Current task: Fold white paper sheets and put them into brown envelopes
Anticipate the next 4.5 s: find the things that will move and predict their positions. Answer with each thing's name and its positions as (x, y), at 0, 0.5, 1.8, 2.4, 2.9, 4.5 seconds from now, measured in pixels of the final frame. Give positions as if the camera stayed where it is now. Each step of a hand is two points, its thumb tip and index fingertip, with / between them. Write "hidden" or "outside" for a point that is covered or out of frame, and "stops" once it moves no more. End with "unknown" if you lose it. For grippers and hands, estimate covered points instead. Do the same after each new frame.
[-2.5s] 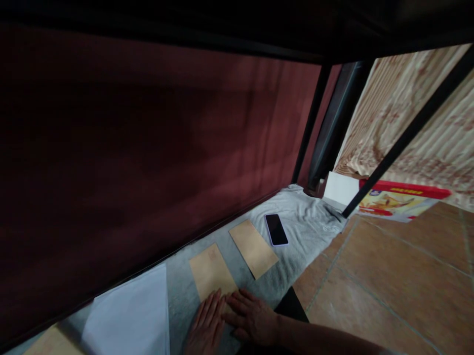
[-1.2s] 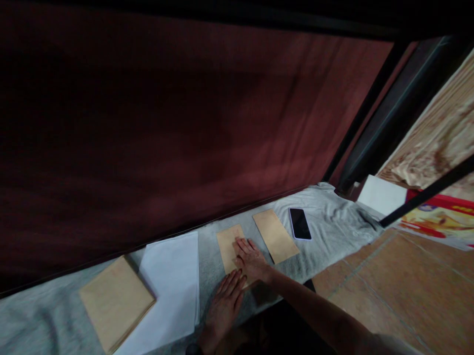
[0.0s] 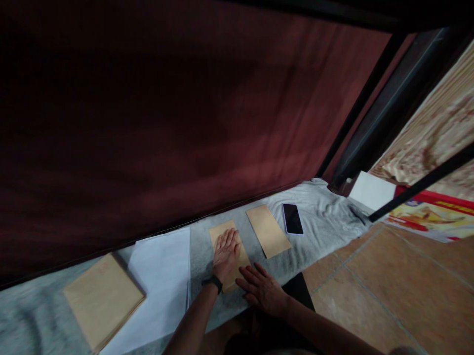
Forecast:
left hand: (238, 246)/(239, 233) (235, 284)/(237, 265) (227, 287)/(232, 277) (238, 300)/(240, 280) (233, 303)/(234, 283) (229, 278)/(227, 269)
right hand: (247, 299)/(237, 282) (248, 299)/(238, 283) (245, 297)/(237, 279) (244, 293)/(239, 275) (235, 270)/(233, 253) (239, 285)/(235, 268)

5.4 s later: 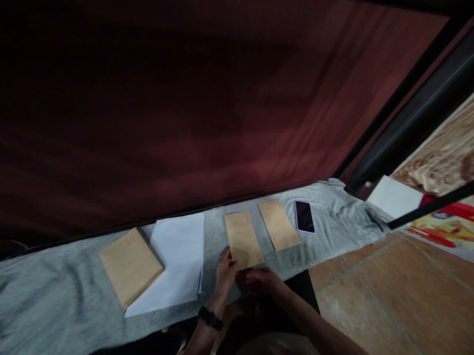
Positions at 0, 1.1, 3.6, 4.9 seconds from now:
brown envelope: (243, 239) (242, 243) (274, 229) (281, 229)
left hand: (240, 262)/(236, 249) (245, 229)/(243, 218) (202, 289)/(189, 279) (183, 295)/(189, 288)
right hand: (250, 265)/(246, 277) (250, 282)/(246, 262) (261, 256)/(260, 253) (262, 257)/(258, 247)

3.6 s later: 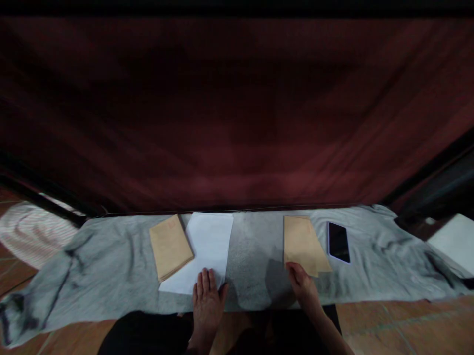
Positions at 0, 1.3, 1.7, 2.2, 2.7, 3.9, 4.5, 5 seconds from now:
white paper sheet: (207, 248) (208, 253) (230, 260) (252, 262) (257, 253) (259, 257) stops
left hand: (223, 285)/(213, 273) (208, 285)/(212, 281) (247, 280)/(253, 272) (279, 287)/(286, 270) (242, 296)/(257, 277) (254, 234)/(254, 224) (256, 310)/(263, 281) (244, 297)/(259, 287)
right hand: (285, 271)/(284, 267) (285, 272)/(281, 261) (278, 271)/(271, 254) (289, 270)/(285, 256) (272, 281)/(266, 266) (290, 294)/(276, 283) (297, 286)/(283, 279) (294, 298)/(280, 282)

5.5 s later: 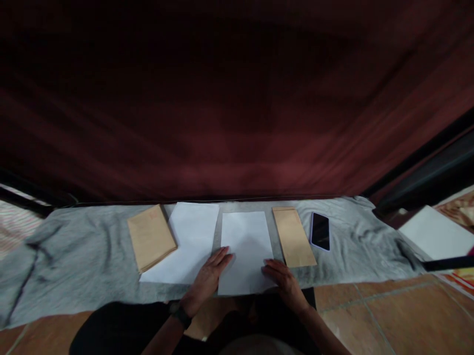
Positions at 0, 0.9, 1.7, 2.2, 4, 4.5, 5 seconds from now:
white paper sheet: (246, 249) (244, 231) (245, 231) (243, 231) (239, 246) (241, 250) (243, 249)
left hand: (215, 273)/(233, 258) (224, 240)/(222, 232) (244, 235)/(243, 223) (235, 235)/(230, 223) unknown
right hand: (276, 282)/(264, 270) (269, 239)/(269, 225) (246, 239)/(243, 227) (250, 228)/(251, 217) (256, 269)/(244, 257) (255, 282)/(246, 263) (256, 278)/(248, 263)

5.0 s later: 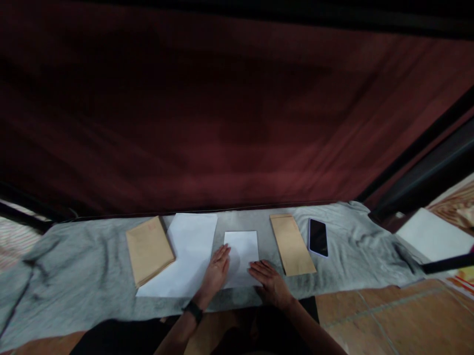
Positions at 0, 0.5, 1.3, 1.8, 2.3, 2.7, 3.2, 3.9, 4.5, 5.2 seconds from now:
white paper sheet: (241, 258) (241, 259) (242, 248) (242, 254) (241, 250) stops
left hand: (227, 260)/(231, 249) (221, 284)/(232, 272) (227, 257)/(228, 260) (227, 276)/(231, 275) (226, 251)/(226, 255) (227, 249)/(225, 251) (226, 248)/(223, 248) (235, 253)/(232, 239) (234, 252)/(231, 239) unknown
right hand: (255, 288)/(247, 272) (261, 282)/(250, 273) (259, 254)/(255, 250) (263, 272)/(258, 271) (258, 250)/(260, 253) (258, 246)/(260, 243) (245, 255)/(246, 242) (256, 251)/(256, 237) stops

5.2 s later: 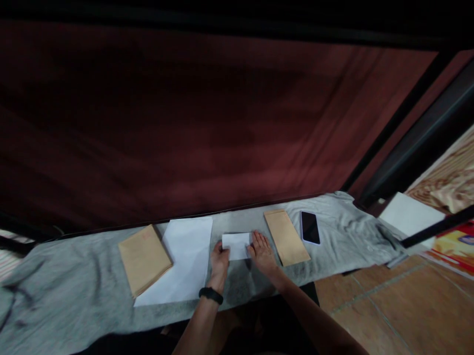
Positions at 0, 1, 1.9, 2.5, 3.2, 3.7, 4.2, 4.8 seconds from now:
white paper sheet: (237, 247) (242, 252) stops

